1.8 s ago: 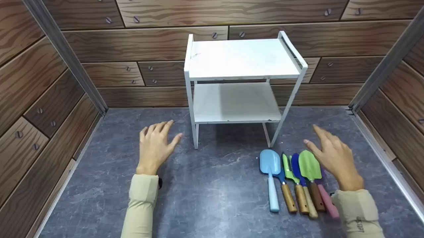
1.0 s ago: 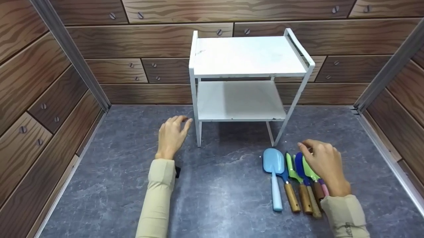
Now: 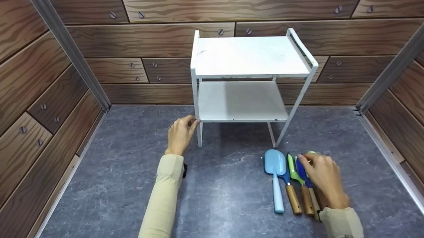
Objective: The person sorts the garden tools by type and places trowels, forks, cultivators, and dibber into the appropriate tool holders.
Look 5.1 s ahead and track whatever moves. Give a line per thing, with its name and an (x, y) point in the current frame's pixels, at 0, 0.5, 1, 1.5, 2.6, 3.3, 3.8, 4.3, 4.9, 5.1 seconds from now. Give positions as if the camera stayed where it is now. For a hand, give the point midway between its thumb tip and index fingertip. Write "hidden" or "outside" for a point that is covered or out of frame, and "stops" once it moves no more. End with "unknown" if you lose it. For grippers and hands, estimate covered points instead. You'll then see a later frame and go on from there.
light blue plastic trowel: (275, 175) (275, 175) (275, 175) (275, 174) (270, 168) (270, 158) (265, 153) (259, 142) (249, 132) (247, 130)
right hand: (302, 160) (285, 182) (283, 193) (280, 197) (283, 184) (284, 176) (279, 172) (275, 161) (265, 151) (262, 148)

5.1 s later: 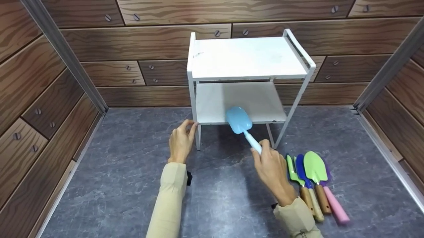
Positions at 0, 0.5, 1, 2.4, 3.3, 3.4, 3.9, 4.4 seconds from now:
light blue plastic trowel: (245, 132) (238, 128) (231, 124) (221, 112) (215, 103) (214, 102) (213, 101) (212, 100)
right hand: (261, 150) (254, 145) (248, 139) (232, 127) (225, 120) (223, 120) (219, 117) (219, 117)

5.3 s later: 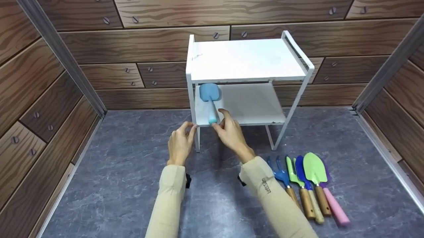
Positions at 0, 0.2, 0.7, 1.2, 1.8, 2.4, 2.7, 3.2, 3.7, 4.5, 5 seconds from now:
right hand: (222, 120) (225, 120) (230, 125) (236, 128) (241, 130) (252, 135) (257, 138) (265, 144) (276, 145) (295, 158) (305, 166)

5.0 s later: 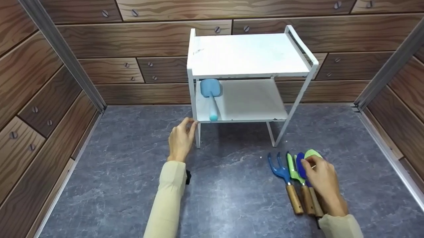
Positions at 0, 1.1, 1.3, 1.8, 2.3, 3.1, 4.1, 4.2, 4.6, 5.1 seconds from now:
green trowel with wooden handle: (316, 178) (316, 178) (316, 178) (317, 180) (319, 175) (320, 168) (305, 156) (304, 155) (299, 153) (287, 145)
right hand: (307, 163) (325, 186) (325, 189) (325, 191) (325, 188) (326, 176) (312, 166) (311, 165) (306, 163) (296, 157)

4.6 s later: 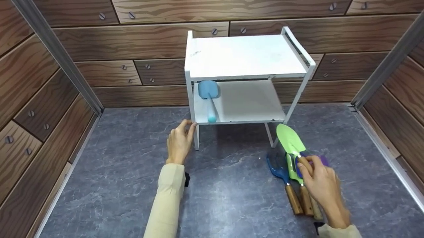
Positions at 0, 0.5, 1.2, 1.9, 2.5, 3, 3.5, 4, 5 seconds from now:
green trowel with wooden handle: (297, 153) (286, 146) (274, 138) (262, 128) (253, 118) (246, 110) (241, 104) (241, 101) (241, 100)
right hand: (305, 163) (295, 157) (285, 148) (273, 138) (264, 126) (256, 123) (256, 121) (252, 120) (257, 128)

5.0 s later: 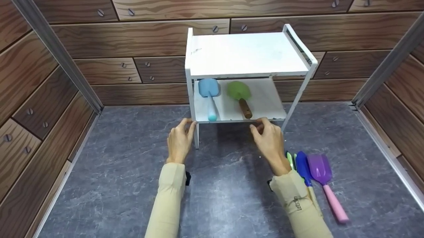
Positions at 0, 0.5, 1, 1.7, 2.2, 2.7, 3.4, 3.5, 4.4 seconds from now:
right hand: (258, 127) (268, 133) (278, 141) (288, 148) (294, 158) (300, 166) (303, 171) (303, 172) (308, 178)

